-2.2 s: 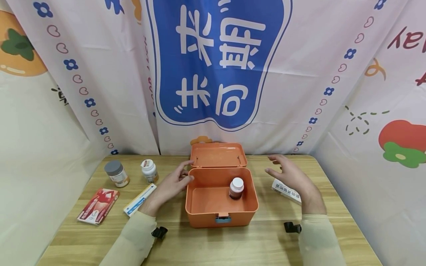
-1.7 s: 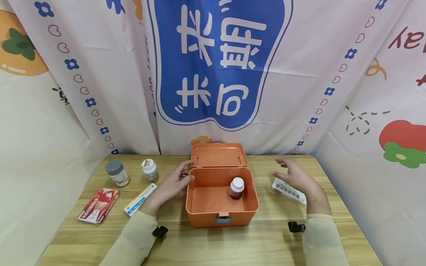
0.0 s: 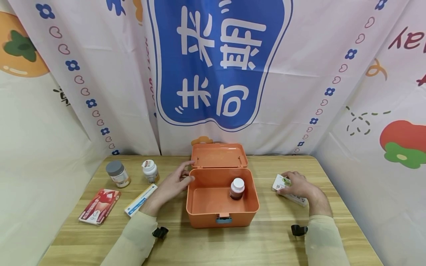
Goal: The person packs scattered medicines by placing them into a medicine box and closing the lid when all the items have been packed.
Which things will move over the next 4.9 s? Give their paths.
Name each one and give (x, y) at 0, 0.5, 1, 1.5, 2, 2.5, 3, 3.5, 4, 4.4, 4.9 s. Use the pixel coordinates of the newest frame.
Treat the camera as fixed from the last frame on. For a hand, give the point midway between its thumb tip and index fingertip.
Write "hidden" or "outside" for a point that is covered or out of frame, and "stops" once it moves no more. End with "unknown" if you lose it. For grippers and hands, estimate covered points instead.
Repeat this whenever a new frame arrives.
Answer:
white and green medicine carton: (290, 189) (290, 190) (289, 189) (288, 188) (284, 184) (280, 178) (275, 172) (270, 167) (265, 165) (261, 163) (253, 162)
right hand: (273, 183) (273, 183) (273, 183) (271, 182) (268, 177) (265, 171) (262, 166) (256, 163) (251, 161) (248, 158) (240, 158)

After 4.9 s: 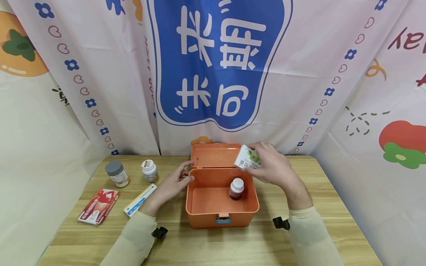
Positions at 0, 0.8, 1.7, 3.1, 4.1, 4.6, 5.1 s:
white and green medicine carton: (252, 162) (237, 170) (228, 185) (226, 197) (226, 202) (227, 204) (226, 206)
right hand: (240, 158) (224, 164) (214, 181) (212, 196) (212, 205) (214, 206) (215, 199)

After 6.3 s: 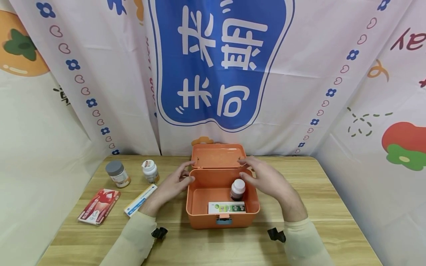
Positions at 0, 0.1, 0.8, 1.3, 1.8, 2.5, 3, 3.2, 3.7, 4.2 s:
left hand: (190, 169) (190, 169) (190, 170) (190, 170) (184, 166) (166, 156) (149, 151) (145, 151) (143, 155) (146, 160)
right hand: (233, 168) (235, 166) (241, 163) (240, 165) stops

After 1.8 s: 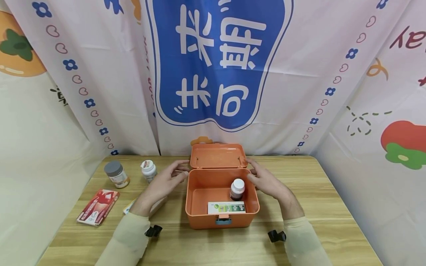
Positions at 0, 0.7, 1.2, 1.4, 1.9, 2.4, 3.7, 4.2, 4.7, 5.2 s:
white pill bottle with printed cap: (149, 171) (149, 171) (149, 171) (149, 171) (149, 171) (150, 172) (155, 168) (161, 165) (167, 165) (175, 163)
left hand: (183, 167) (164, 156) (148, 151) (143, 151) (142, 156) (144, 160) (148, 160) (153, 158) (159, 157) (166, 156)

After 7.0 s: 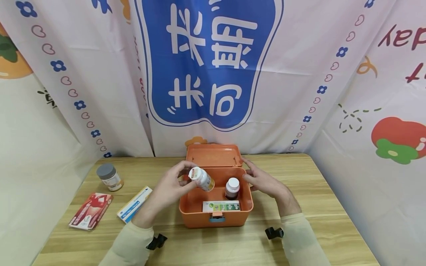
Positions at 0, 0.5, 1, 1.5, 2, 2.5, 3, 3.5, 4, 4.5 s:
white pill bottle with printed cap: (202, 179) (208, 183) (212, 185) (214, 186) (217, 188) stops
left hand: (193, 175) (200, 179) (207, 183) (211, 185) (214, 186) (211, 182) (204, 174) (191, 168) (179, 163) (164, 158)

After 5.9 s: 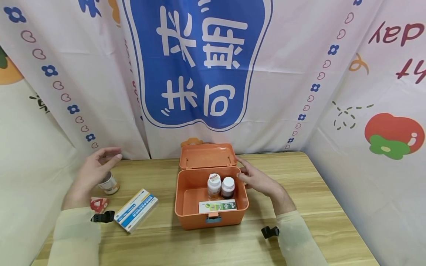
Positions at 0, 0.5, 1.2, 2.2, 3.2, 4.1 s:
medicine jar with gray lid: (106, 183) (106, 183) (106, 183) (105, 180) (106, 177) (120, 169)
left hand: (116, 152) (102, 153) (92, 158) (100, 170) (97, 168) (114, 162)

